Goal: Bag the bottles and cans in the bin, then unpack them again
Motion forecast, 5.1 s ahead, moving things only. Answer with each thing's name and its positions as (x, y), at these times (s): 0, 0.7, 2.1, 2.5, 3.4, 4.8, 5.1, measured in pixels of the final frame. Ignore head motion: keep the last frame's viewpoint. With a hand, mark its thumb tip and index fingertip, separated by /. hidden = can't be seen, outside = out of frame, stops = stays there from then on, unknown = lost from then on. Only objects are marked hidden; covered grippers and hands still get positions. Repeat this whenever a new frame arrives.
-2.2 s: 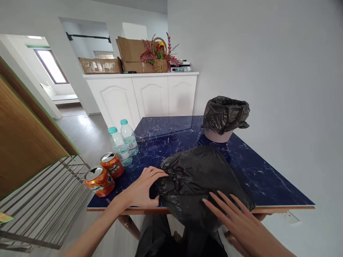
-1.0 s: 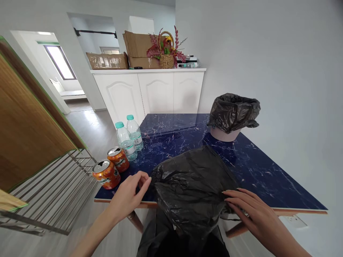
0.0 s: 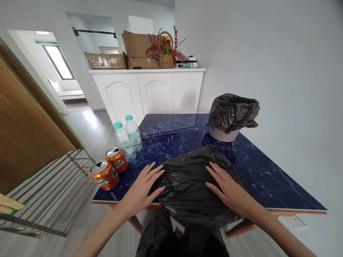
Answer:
flat black trash bag: (196, 184) (198, 182) (191, 180) (199, 183) (191, 176) (203, 187) (209, 179)
left hand: (162, 190)/(167, 173) (159, 184)/(162, 187) (165, 194)/(166, 191) (152, 195)/(161, 197) (167, 183)/(174, 170) (195, 211)/(201, 185) (201, 196)/(204, 177)
right hand: (207, 187)/(204, 167) (229, 228)/(224, 193) (208, 203)/(199, 180) (259, 207)/(241, 182) (180, 171)/(178, 159) (210, 183)/(216, 162) (201, 217)/(198, 190)

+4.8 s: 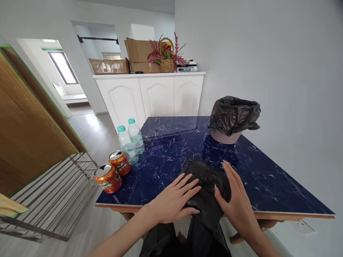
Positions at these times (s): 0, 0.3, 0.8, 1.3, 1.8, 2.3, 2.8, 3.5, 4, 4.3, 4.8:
flat black trash bag: (206, 189) (212, 182) (206, 188) (202, 181) (202, 185) (201, 185) (202, 188) (244, 161) (251, 158) stops
left hand: (199, 214)/(204, 187) (204, 199)/(207, 180) (192, 197)/(193, 192) (190, 177)/(194, 163) (199, 190)/(204, 174) (198, 190)/(202, 176) (175, 179)/(176, 172) stops
right hand: (213, 185)/(219, 164) (205, 220)/(201, 192) (226, 200)/(217, 196) (201, 192)/(198, 173) (201, 194)/(197, 176) (200, 194)/(196, 178) (217, 185)/(219, 182) (254, 150)/(259, 148) (237, 166)/(236, 154) (234, 170)/(234, 156) (223, 179)/(225, 165)

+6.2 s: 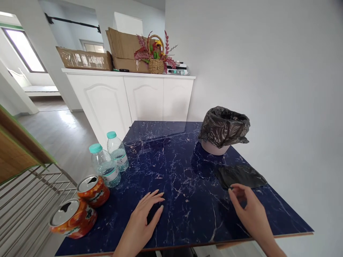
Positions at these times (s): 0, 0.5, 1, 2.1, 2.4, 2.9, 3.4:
small mauve waste bin: (218, 142) (216, 142) (197, 148) (193, 166) (195, 168) (197, 163) (197, 163)
black bin liner bag: (225, 127) (222, 128) (202, 136) (194, 160) (194, 163) (192, 161) (192, 161)
clear bottle with teal cap: (118, 152) (118, 152) (118, 152) (118, 152) (118, 152) (144, 145) (186, 134)
left hand: (161, 209)/(165, 200) (160, 208)/(164, 199) (159, 207)/(164, 198) (125, 163)/(124, 154) (121, 137)/(111, 131) unknown
right hand: (230, 190)/(232, 187) (230, 125)/(233, 119) (212, 134)/(211, 132) (220, 179)/(217, 187) (222, 189)/(217, 194) (217, 195)/(210, 197) (217, 192)/(211, 197)

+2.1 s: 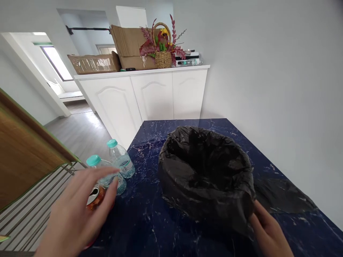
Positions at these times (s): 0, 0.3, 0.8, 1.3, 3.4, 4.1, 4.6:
clear bottle with teal cap: (122, 160) (122, 160) (145, 157) (194, 150) (185, 173) stops
clear bottle with teal cap: (110, 180) (110, 180) (110, 180) (110, 180) (109, 177) (145, 176) (200, 175)
left hand: (117, 186)/(118, 172) (120, 147)/(112, 139) unknown
right hand: (241, 204)/(238, 211) (245, 213)/(237, 215) (236, 218)/(228, 215) (237, 217)/(229, 218) (230, 215)/(230, 222) (232, 214)/(229, 223) unknown

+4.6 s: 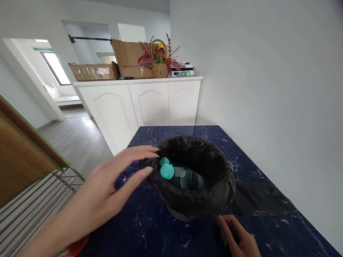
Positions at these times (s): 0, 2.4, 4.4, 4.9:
black bin liner bag: (192, 178) (192, 178) hidden (201, 181)
clear bottle with teal cap: (173, 167) (173, 167) (173, 167) (165, 170)
clear bottle with teal cap: (183, 177) (183, 177) (183, 177) (173, 179)
orange soda can: (92, 208) (92, 208) (92, 208) (170, 159)
orange soda can: (78, 247) (142, 152) (198, 169) (195, 166)
left hand: (147, 170)/(156, 155) (137, 167)/(134, 129) (140, 182)/(147, 181) (152, 149)/(152, 152)

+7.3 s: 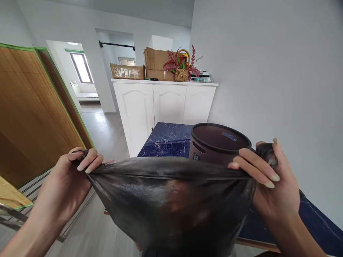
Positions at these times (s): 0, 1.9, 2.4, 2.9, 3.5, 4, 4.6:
black bin liner bag: (173, 203) (186, 209) (203, 215) (200, 218) (191, 209) (192, 212) (194, 230)
right hand: (271, 142)/(269, 157) (244, 166)/(238, 155) (274, 160)/(288, 175) (262, 175)/(257, 179) (245, 190)/(234, 180) (223, 177)/(208, 168) (193, 154)/(194, 174)

